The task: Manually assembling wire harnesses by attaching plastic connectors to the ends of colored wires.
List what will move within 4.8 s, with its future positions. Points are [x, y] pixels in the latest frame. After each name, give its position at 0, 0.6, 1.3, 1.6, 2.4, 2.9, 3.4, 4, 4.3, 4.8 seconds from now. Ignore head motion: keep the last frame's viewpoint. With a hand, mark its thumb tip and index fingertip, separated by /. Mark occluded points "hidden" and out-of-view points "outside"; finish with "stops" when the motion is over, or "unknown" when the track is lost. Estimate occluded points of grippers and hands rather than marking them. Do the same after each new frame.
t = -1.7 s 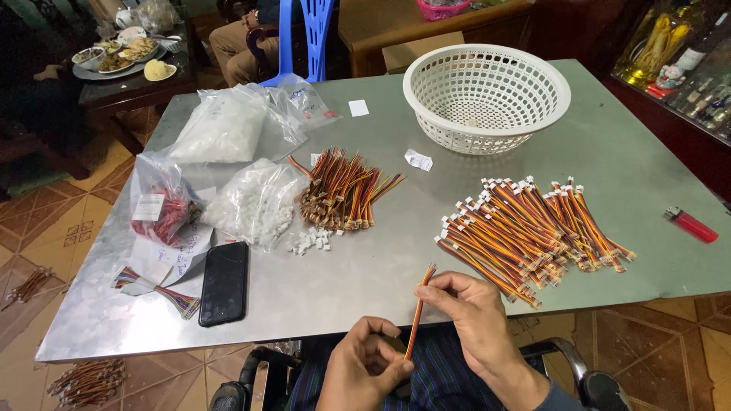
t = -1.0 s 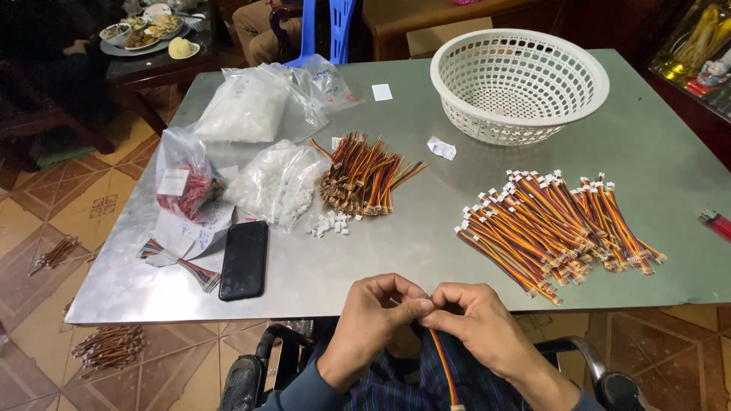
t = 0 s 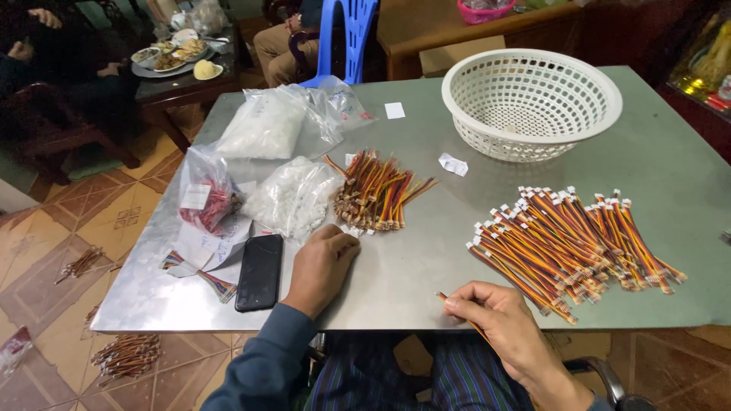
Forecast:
orange, red and purple wire bundle: [477, 328] [443, 305] [440, 310] [443, 311] [443, 309] [439, 307] [432, 311] [476, 285] hidden hidden
small white plastic connector: hidden [425, 298] [431, 303] [433, 305] [435, 306] [433, 303] [426, 301] [448, 269] [469, 245] hidden
left hand: [357, 247]/[356, 246] [419, 293]/[425, 292] [428, 297]/[434, 296] [430, 300]/[436, 298] [432, 303]/[438, 300] [431, 298]/[434, 306] [424, 294]/[425, 313] [424, 267]/[419, 266] [390, 219]/[376, 223] [401, 253]/[398, 244]
right hand: [447, 302]/[447, 312] [446, 305]/[444, 315] [445, 309]/[443, 321] [447, 311]/[447, 323] [443, 310]/[438, 315] [439, 307]/[436, 317] [436, 306]/[433, 319] [451, 278]/[453, 287] [473, 280]/[478, 265] [474, 285]/[479, 277]

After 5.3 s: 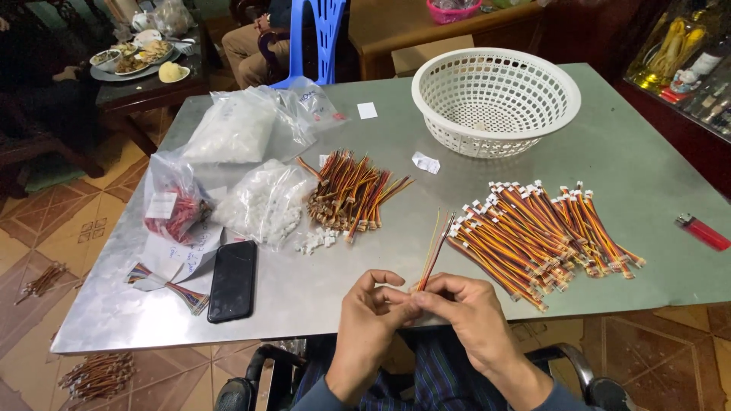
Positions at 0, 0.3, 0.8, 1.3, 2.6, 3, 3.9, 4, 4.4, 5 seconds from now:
orange, red and purple wire bundle: [432, 258] [430, 264] [425, 315] [420, 370] [460, 320] [462, 323] [438, 302] [433, 301] [423, 301] [425, 303]
left hand: [420, 302]/[402, 285] [421, 317]/[406, 289] [418, 368]/[410, 337] [410, 312]/[405, 320] [338, 268]/[326, 273] [339, 273]/[326, 265] [341, 264]/[339, 264] [360, 273]/[362, 267] [407, 289]/[413, 288] [411, 291]/[418, 291]
right hand: [412, 298]/[414, 302] [411, 308]/[416, 310] [425, 291]/[426, 294] [403, 331]/[418, 343] [434, 300]/[437, 307] [435, 301]/[440, 312] [434, 303]/[441, 315] [433, 302]/[441, 315] [429, 304]/[431, 317] [430, 304]/[429, 314]

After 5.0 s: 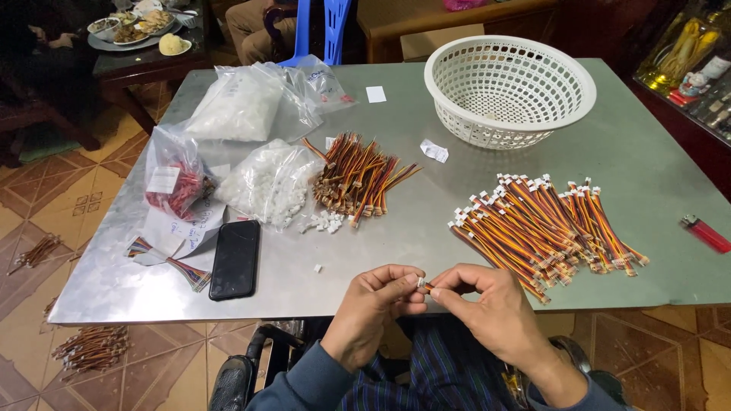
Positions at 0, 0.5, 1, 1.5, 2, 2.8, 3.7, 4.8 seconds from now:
orange, red and purple wire bundle: [429, 289] [434, 291] [435, 290] [434, 288] [436, 286] [423, 283] [421, 289] [417, 280]
right hand: [435, 290]/[433, 301] [436, 294]/[442, 306] [440, 292]/[443, 305] [438, 289]/[437, 301] [440, 289]/[437, 301] [425, 284]/[428, 298] [419, 290]/[419, 299] [419, 281]/[417, 288]

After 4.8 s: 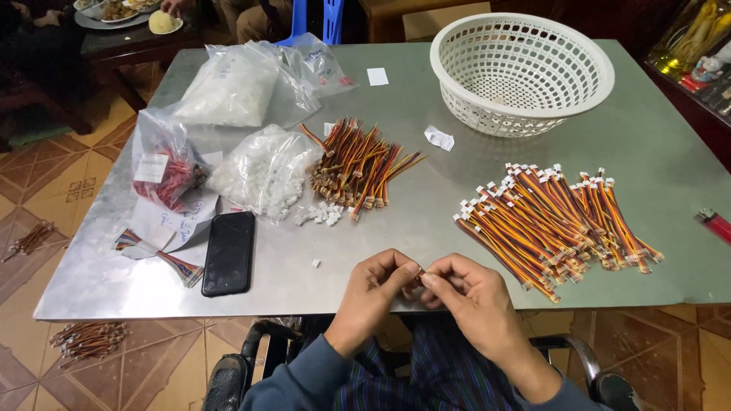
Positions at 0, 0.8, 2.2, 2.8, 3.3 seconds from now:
small white plastic connector: [419, 273] [418, 274] [449, 231] hidden hidden
orange, red and purple wire bundle: hidden hidden [421, 219] [442, 249] [429, 303]
left hand: [416, 264]/[415, 282] [415, 262]/[413, 278] [409, 268]/[404, 243] [430, 296]/[419, 259] [414, 351]/[411, 313]
right hand: [424, 279]/[422, 286] [419, 278]/[422, 292] [458, 239]/[463, 223] [424, 279]/[423, 283] [437, 272]/[439, 274]

